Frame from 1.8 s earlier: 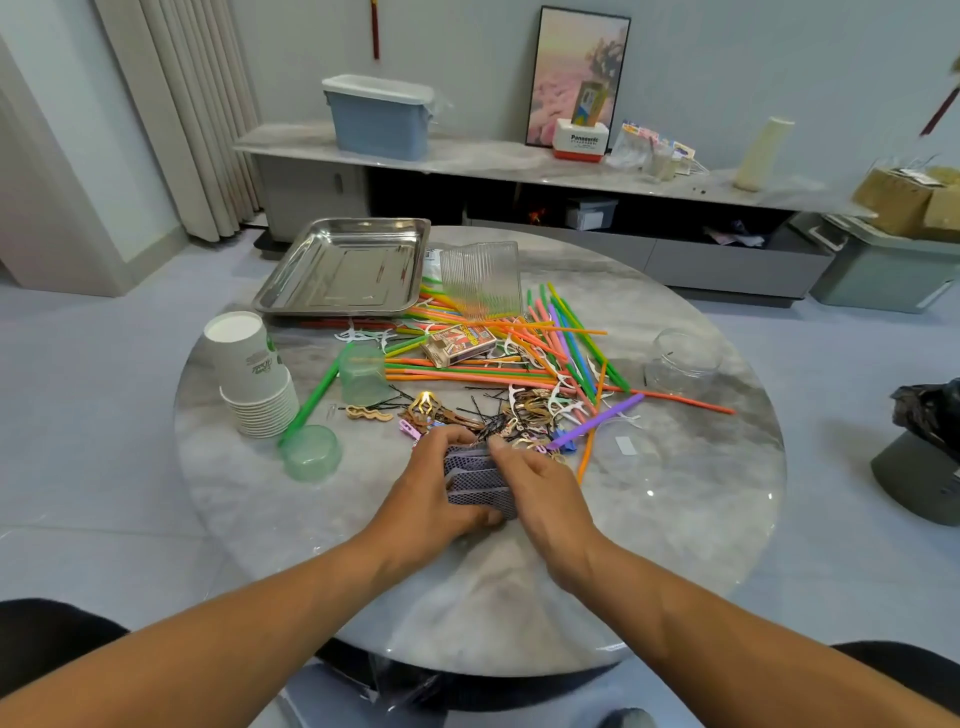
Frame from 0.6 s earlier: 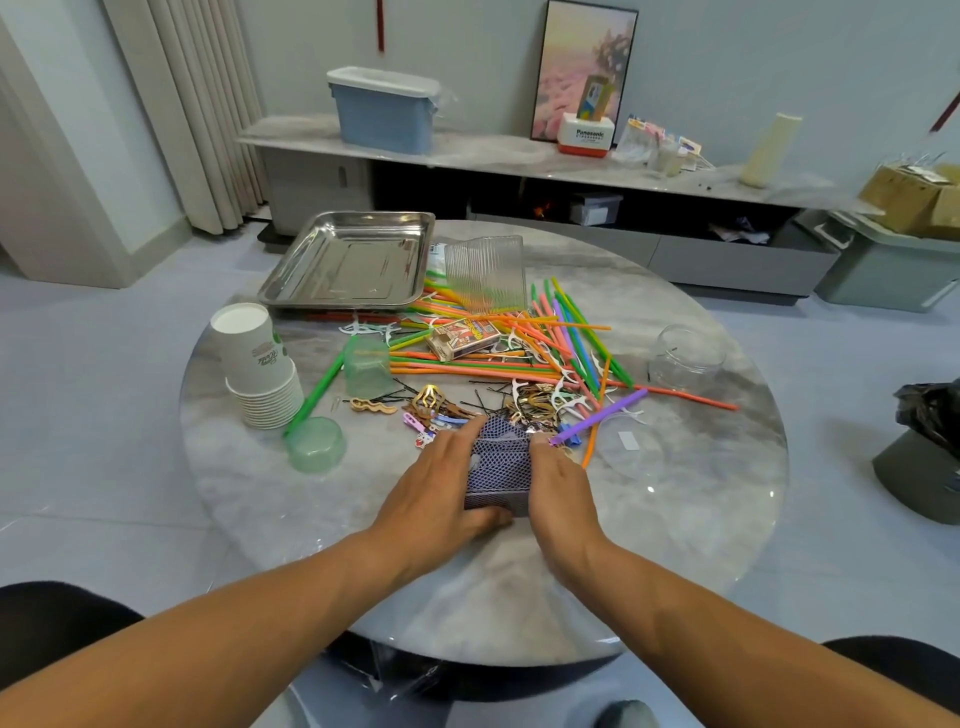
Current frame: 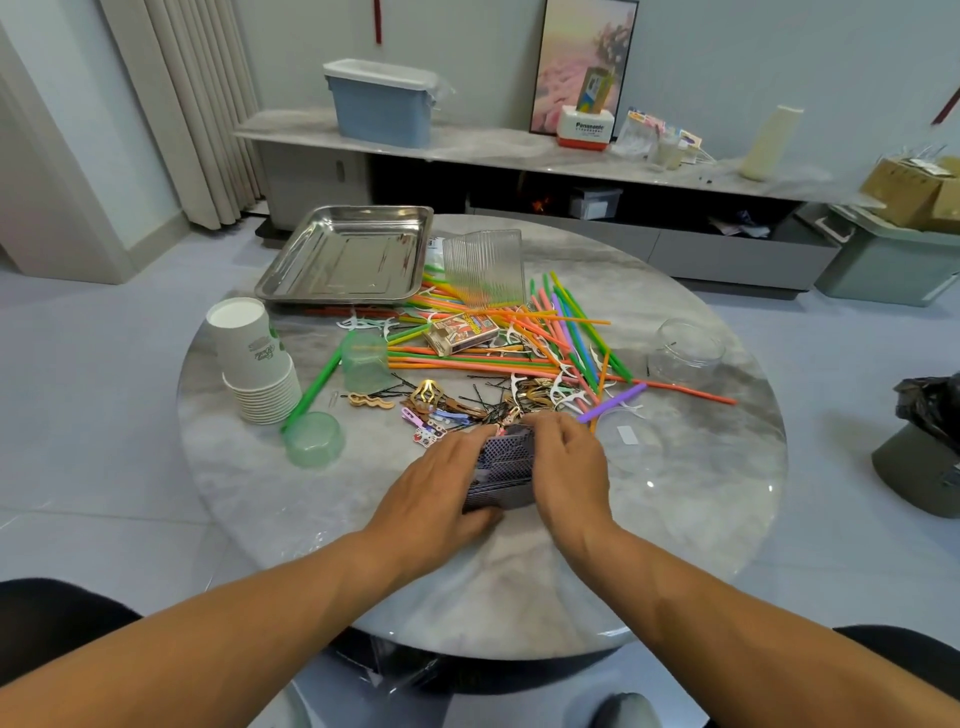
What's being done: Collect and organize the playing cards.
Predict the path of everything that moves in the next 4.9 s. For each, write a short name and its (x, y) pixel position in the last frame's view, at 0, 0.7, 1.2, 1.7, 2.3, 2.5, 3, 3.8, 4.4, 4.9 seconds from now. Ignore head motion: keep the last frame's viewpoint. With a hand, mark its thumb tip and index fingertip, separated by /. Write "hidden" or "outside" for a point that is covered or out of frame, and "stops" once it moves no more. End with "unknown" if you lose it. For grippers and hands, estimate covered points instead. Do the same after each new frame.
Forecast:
deck of blue-backed playing cards: (502, 467) (502, 467) (495, 481) (486, 485) (502, 431) (495, 493) (512, 405) (412, 365) (394, 324) (417, 325)
playing card box: (462, 332) (462, 332) (462, 332) (462, 332) (462, 332) (462, 332) (462, 332) (462, 332) (433, 316) (519, 352)
left hand: (502, 508)/(496, 420) (503, 499)/(496, 425) (509, 509)/(504, 434) (498, 508)/(489, 463) (487, 473)/(484, 410) (435, 499)/(450, 452) (481, 385)/(496, 410) (397, 322)/(409, 337) (381, 277)/(395, 295) (405, 270)/(420, 294)
right hand: (538, 417)/(516, 427) (492, 436)/(497, 435) (506, 433)/(497, 439) (494, 445)/(505, 426) (493, 432)/(506, 412) (483, 508)/(499, 474) (502, 401)/(501, 388) (488, 360)/(466, 351) (439, 316)/(444, 318) (548, 363)/(535, 364)

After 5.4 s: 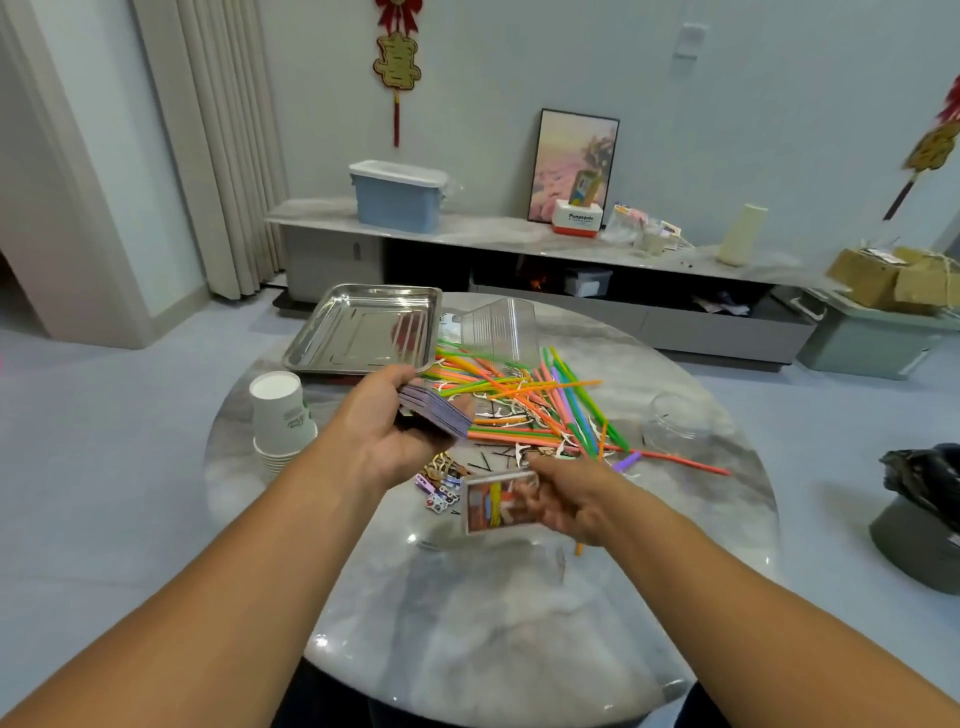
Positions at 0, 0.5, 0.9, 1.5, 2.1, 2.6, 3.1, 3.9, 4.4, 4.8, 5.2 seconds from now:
deck of blue-backed playing cards: (432, 411) (462, 431) (490, 461) (469, 463) (475, 466) (470, 469) (423, 453) (473, 489) (446, 479) (456, 484) (470, 489)
playing card box: (499, 501) (473, 480) stops
small bunch of playing cards: hidden hidden hidden hidden hidden (527, 446) (522, 569) (532, 555) stops
left hand: (424, 368)/(439, 381) (467, 410)/(466, 384) (504, 460)/(509, 445) (482, 454)/(468, 416) (505, 434)/(491, 409) (487, 440)/(472, 406) (439, 424)/(428, 417) (500, 464)/(489, 464) (473, 470)/(454, 460) (463, 473)/(458, 470) (489, 482)/(470, 466)
right hand: (521, 461)/(517, 475) (482, 410)/(481, 440) (508, 454)/(503, 469) (559, 429)/(554, 459) (506, 454)/(504, 452) (520, 452)/(513, 449) (516, 568)/(531, 568) (496, 476)/(504, 494) (535, 485)/(545, 499) (549, 512)/(560, 524) (537, 512)/(545, 535)

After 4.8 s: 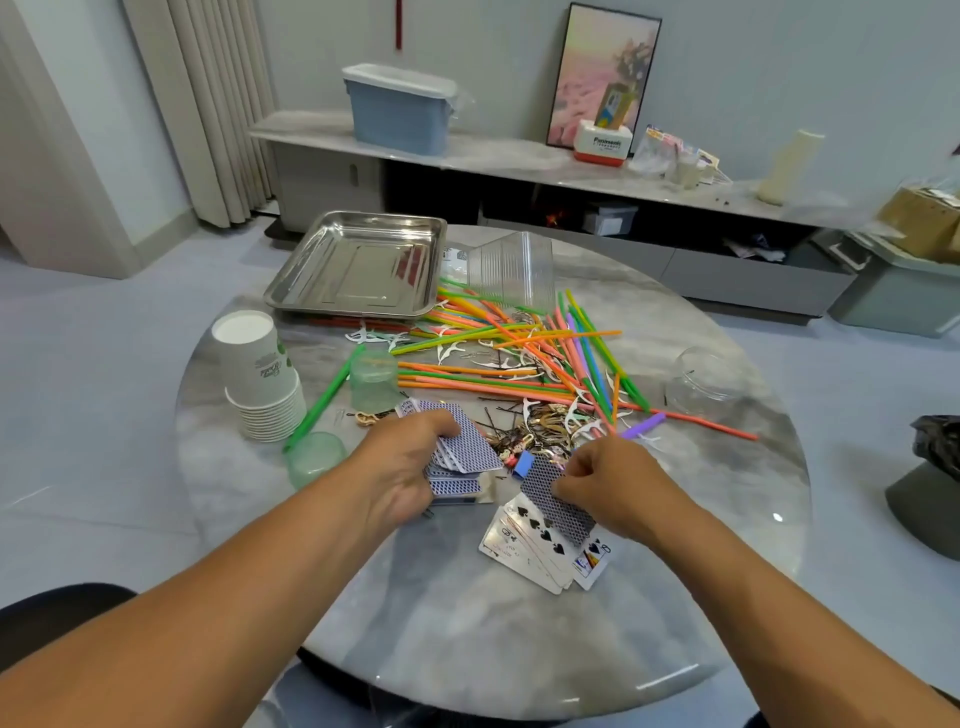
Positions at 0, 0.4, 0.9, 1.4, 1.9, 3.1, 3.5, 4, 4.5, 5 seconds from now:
deck of blue-backed playing cards: (453, 447) (469, 453) (465, 455) (474, 462) (466, 454) (446, 443) (469, 456) (477, 452) (467, 451) (448, 442)
left hand: (461, 436)/(456, 431) (491, 447)/(469, 426) (495, 439)/(478, 417) (503, 420)/(505, 432) (484, 451)/(471, 437) (458, 431)/(442, 419) (499, 443)/(481, 432) (508, 436)/(495, 411) (501, 427)/(485, 402) (471, 419)/(446, 408)
right hand: (558, 481)/(570, 495) (544, 481)/(552, 505) (542, 428)/(557, 440) (505, 454)/(530, 414) (556, 509)/(554, 469) (536, 540)/(544, 521) (522, 425)/(526, 450) (511, 454)/(509, 453) (520, 448)/(513, 448) (559, 523)/(562, 494)

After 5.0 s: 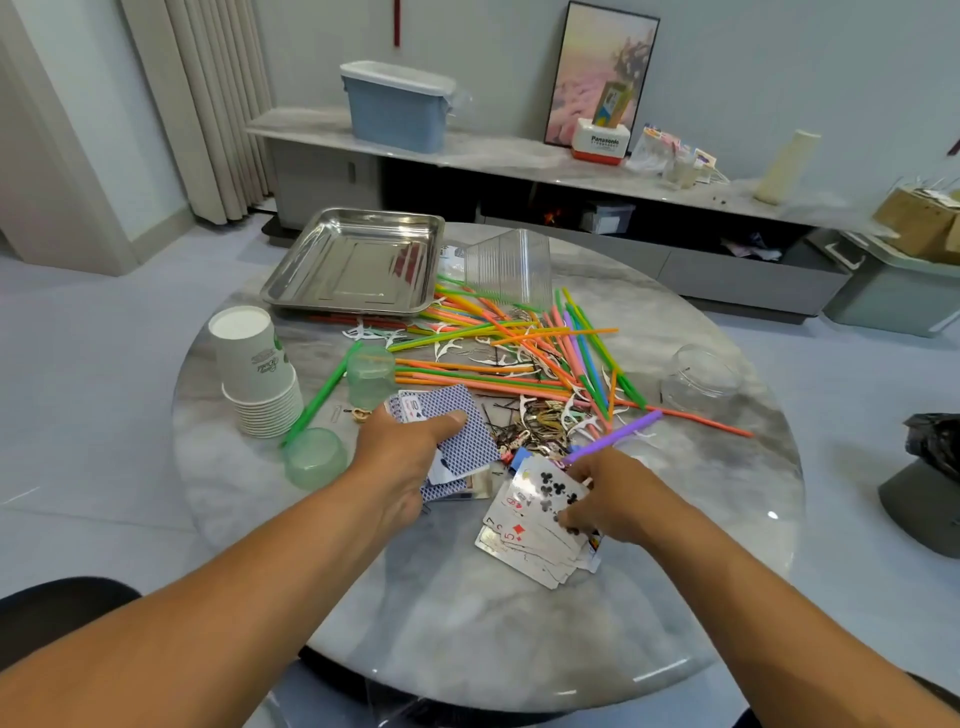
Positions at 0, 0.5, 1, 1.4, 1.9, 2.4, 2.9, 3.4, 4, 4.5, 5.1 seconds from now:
deck of blue-backed playing cards: (447, 438) (480, 461) (473, 451) (483, 450) (449, 440) (482, 449) (485, 445) (468, 445) (470, 446) (469, 450) (466, 441)
left hand: (469, 416)/(444, 405) (495, 428)/(487, 425) (500, 448)/(491, 414) (491, 443)/(497, 417) (448, 415)/(459, 414) (498, 435)/(484, 414) (494, 439)/(479, 387) (496, 426)/(472, 384) (502, 421)/(485, 387) (506, 441)/(485, 385) (474, 429)/(466, 396)
right hand: (557, 520)/(560, 491) (497, 459)/(519, 465) (492, 434)/(502, 444) (513, 439)/(534, 411) (551, 487)/(555, 464) (536, 414)/(534, 442) (513, 440)/(521, 453) (547, 408)/(543, 406) (486, 446)/(519, 399) (515, 447)/(516, 444) (547, 520)/(562, 479)

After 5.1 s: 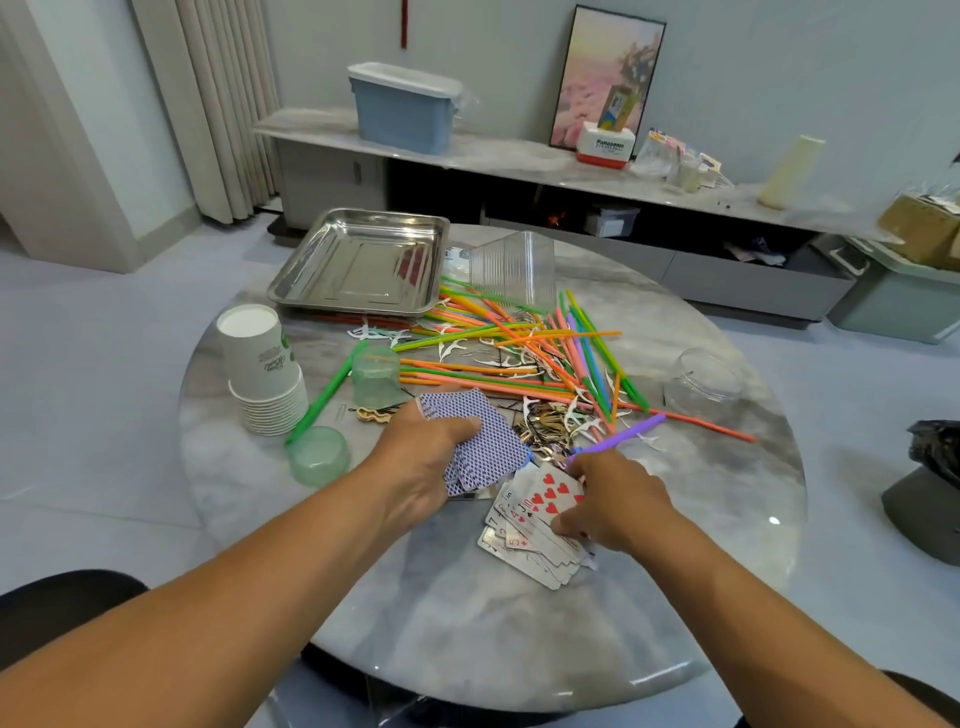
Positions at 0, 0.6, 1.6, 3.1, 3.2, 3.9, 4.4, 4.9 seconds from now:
deck of blue-backed playing cards: (470, 440) (496, 443) (485, 437) (475, 447) (474, 440) (483, 443) (474, 440) (470, 439)
left hand: (478, 428)/(470, 395) (500, 444)/(487, 389) (503, 432)/(488, 405) (495, 436)/(476, 411) (482, 426)/(458, 407) (504, 428)/(481, 411) (490, 428)/(477, 405) (474, 411)/(483, 375)
right hand: (549, 520)/(563, 479) (516, 446)/(528, 451) (535, 427)/(526, 436) (527, 429)/(560, 396) (551, 428)/(579, 393) (515, 438)/(525, 441) (542, 433)/(537, 434) (503, 437)/(501, 427)

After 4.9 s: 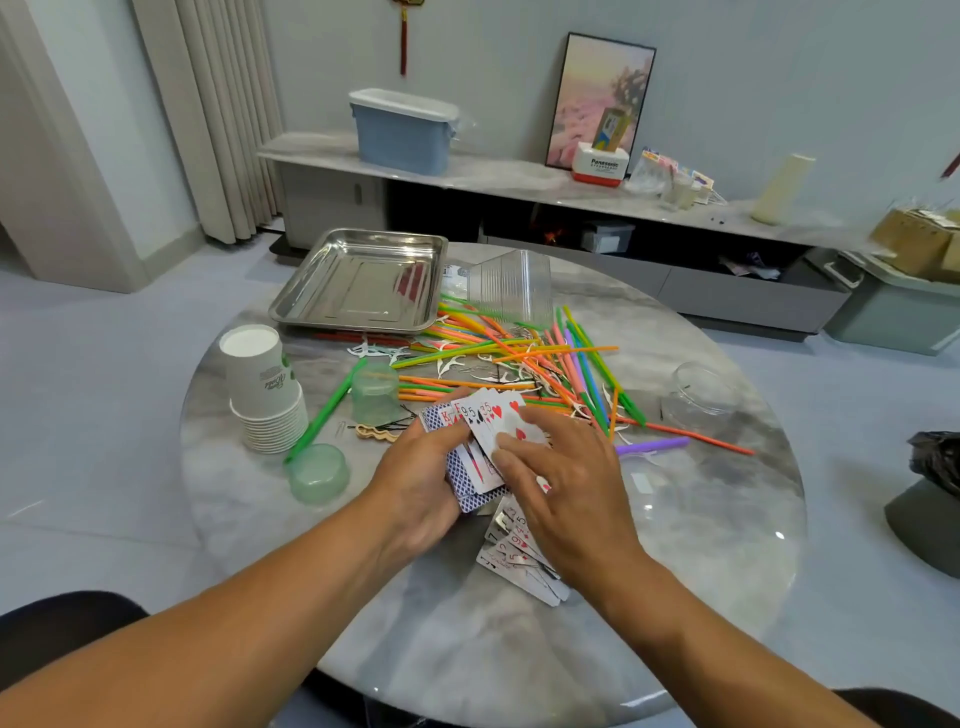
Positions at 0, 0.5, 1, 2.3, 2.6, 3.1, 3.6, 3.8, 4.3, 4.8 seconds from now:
deck of blue-backed playing cards: (468, 455) (465, 457) (444, 444) (495, 455) (491, 456) (477, 456) (486, 462) (485, 460) (477, 467) (467, 453)
left hand: (472, 427)/(480, 391) (506, 441)/(492, 413) (444, 420)/(437, 412) (488, 452)/(497, 427) (494, 446)/(493, 423) (480, 431)/(489, 421) (493, 445)/(498, 427) (510, 446)/(504, 429) (502, 441)/(509, 430) (458, 412)/(464, 423)
right hand: (501, 453)/(498, 443) (510, 464)/(529, 430) (574, 512)/(561, 488) (517, 460)/(513, 463) (511, 464)/(502, 461) (534, 437)/(519, 435) (504, 458)/(542, 396) (503, 467)/(518, 430) (512, 460)/(513, 446) (545, 442)/(540, 430)

